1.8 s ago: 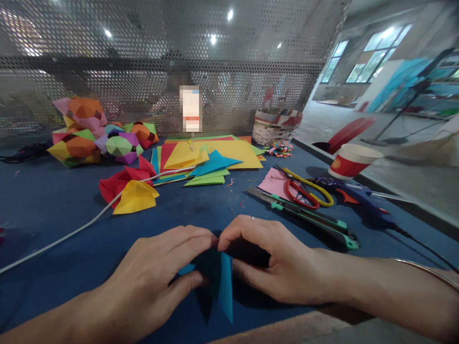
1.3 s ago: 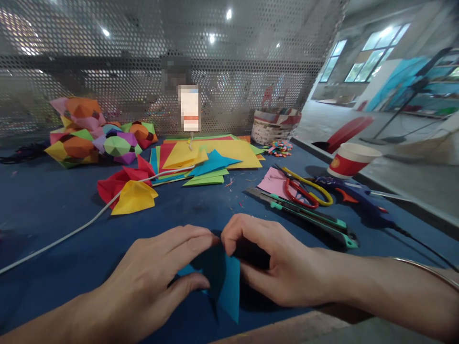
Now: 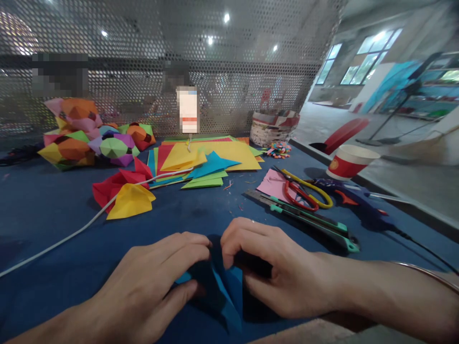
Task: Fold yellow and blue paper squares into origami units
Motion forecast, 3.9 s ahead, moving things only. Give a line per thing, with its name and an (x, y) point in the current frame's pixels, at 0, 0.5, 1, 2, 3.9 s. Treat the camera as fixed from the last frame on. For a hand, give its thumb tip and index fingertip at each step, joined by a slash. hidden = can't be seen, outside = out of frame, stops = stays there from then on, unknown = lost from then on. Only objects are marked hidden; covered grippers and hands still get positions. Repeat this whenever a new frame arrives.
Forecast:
blue paper square: (222, 287) (215, 287) (196, 275) (194, 263) (198, 262)
left hand: (191, 268)/(208, 259) (186, 299)/(203, 298) (152, 277)/(173, 286) unknown
right hand: (247, 268)/(229, 279) (238, 253)/(234, 272) (244, 269)/(202, 264) (211, 253)/(236, 268) (222, 251)/(237, 260)

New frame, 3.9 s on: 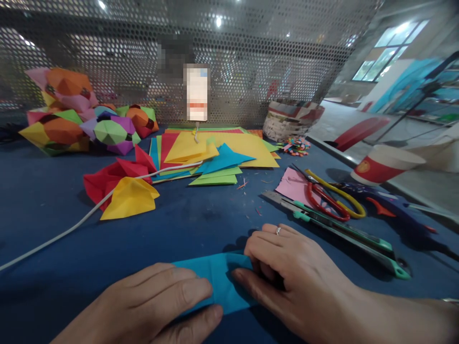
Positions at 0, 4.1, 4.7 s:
blue paper square: (214, 283) (218, 305) (210, 306)
right hand: (241, 266)/(263, 283) (255, 302)/(231, 267) (234, 321)/(216, 257)

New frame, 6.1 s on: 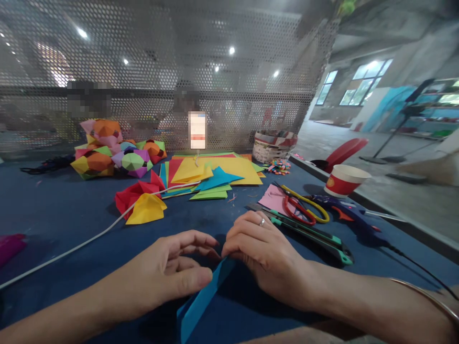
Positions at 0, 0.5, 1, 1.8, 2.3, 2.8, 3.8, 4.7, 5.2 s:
blue paper square: (207, 295) (210, 300) (200, 268) (215, 255) (211, 252) (208, 254) (211, 252) (211, 255) (211, 257)
left hand: (216, 272)/(217, 249) (210, 283)/(220, 244) (202, 254)/(198, 225) (199, 274)/(211, 286) (202, 281)/(206, 296) (198, 281)/(198, 302) (213, 284)/(206, 290) (167, 253)/(203, 248) (193, 267)/(199, 283)
right hand: (235, 243)/(225, 258) (239, 244)/(224, 258) (225, 271)/(212, 268) (240, 271)/(230, 276) (216, 270)/(232, 269) (214, 265)/(230, 263) (216, 275)/(224, 253) (240, 254)/(221, 267) (240, 274)/(210, 292)

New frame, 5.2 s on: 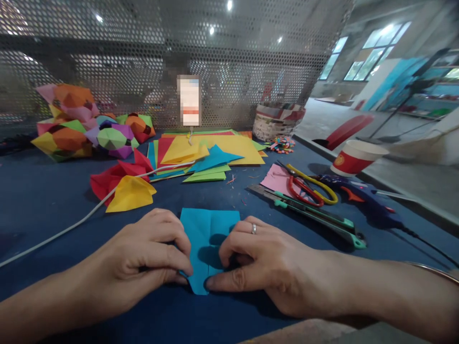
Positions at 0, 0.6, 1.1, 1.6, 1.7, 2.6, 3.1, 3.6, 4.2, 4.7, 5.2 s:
left hand: (186, 263)/(193, 282) (201, 255)/(201, 264) (199, 256)/(207, 256) (201, 257)/(209, 254) (201, 257)/(208, 254) (194, 251)/(185, 230) (184, 238)/(177, 219) (196, 265)/(181, 263) (181, 253)/(174, 248) (175, 245)/(167, 244) (177, 238)/(188, 242)
right hand: (242, 266)/(207, 288) (237, 285)/(209, 294) (241, 283)/(212, 295) (237, 287)/(198, 290) (237, 288)/(201, 296) (238, 289)/(202, 297) (239, 287)/(200, 297) (238, 290)/(201, 299) (237, 290)/(200, 296) (239, 288)/(201, 298) (237, 292)/(201, 296)

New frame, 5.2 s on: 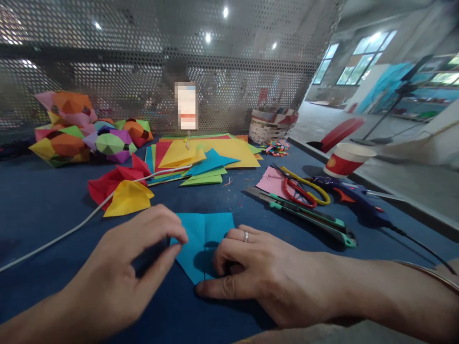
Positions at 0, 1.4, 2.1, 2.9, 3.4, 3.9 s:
blue paper square: (204, 247) (213, 242) stops
left hand: (174, 241)/(185, 244) (166, 270)/(204, 269) (178, 281)/(218, 284) (194, 272)/(218, 277) (219, 269)/(206, 273) (222, 266)/(203, 276)
right hand: (233, 293)/(198, 297) (245, 263)/(223, 273) (218, 248)/(224, 247) (217, 249)/(225, 243) (216, 261)/(222, 239) (237, 229)/(226, 223)

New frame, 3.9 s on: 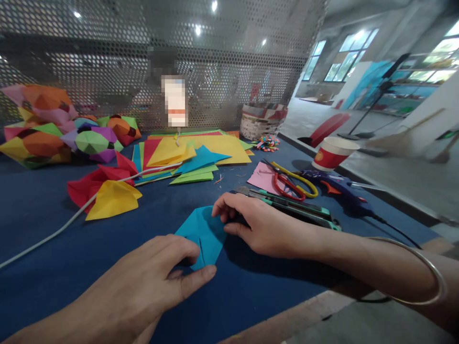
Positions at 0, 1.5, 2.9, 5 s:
left hand: (212, 263)/(193, 275) (173, 262)/(199, 266) (175, 280)/(208, 284) unknown
right hand: (227, 226)/(216, 220) (238, 211)/(223, 223) (218, 263)/(226, 260) (221, 248)/(220, 226)

